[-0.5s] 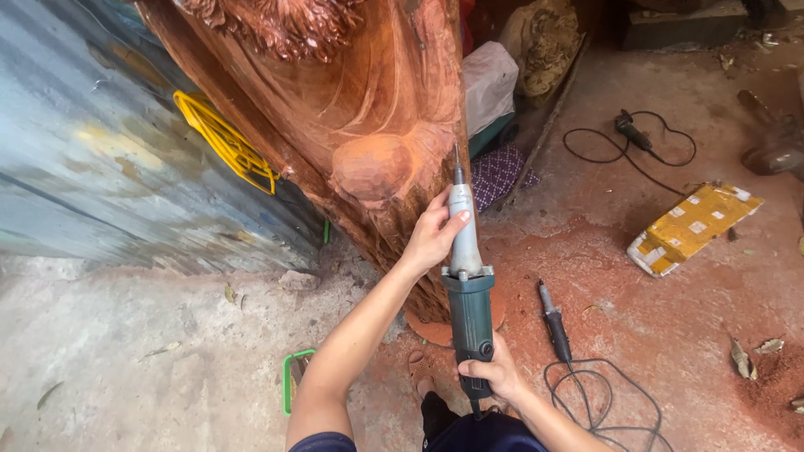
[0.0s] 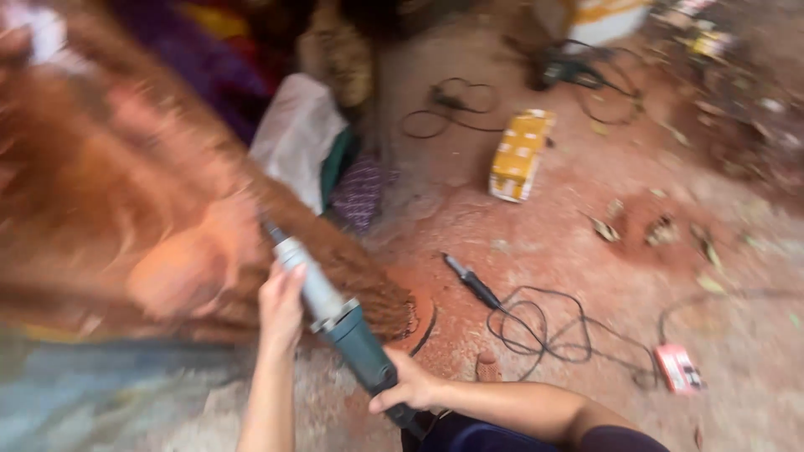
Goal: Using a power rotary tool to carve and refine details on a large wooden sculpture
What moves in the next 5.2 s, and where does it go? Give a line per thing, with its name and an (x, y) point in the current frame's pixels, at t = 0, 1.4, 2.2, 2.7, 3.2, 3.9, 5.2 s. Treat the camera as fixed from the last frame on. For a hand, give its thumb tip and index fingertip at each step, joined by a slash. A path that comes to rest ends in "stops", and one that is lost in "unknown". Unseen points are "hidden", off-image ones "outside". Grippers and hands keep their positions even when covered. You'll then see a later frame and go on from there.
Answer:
green and silver rotary grinder: (345, 329) (318, 346) (318, 339) (322, 341) (320, 343) (321, 339) (416, 405)
left hand: (301, 268)/(304, 257) (296, 263)/(295, 279) (287, 265)/(299, 270) (292, 270)/(303, 280) (290, 272)/(304, 275) (288, 272)/(301, 269) (347, 359)/(346, 355)
right hand: (371, 406)/(364, 367) (317, 427)/(324, 396) (328, 423)/(332, 392) (336, 423)/(337, 393) (332, 424)/(336, 395) (336, 420)/(339, 389) (524, 437)/(480, 421)

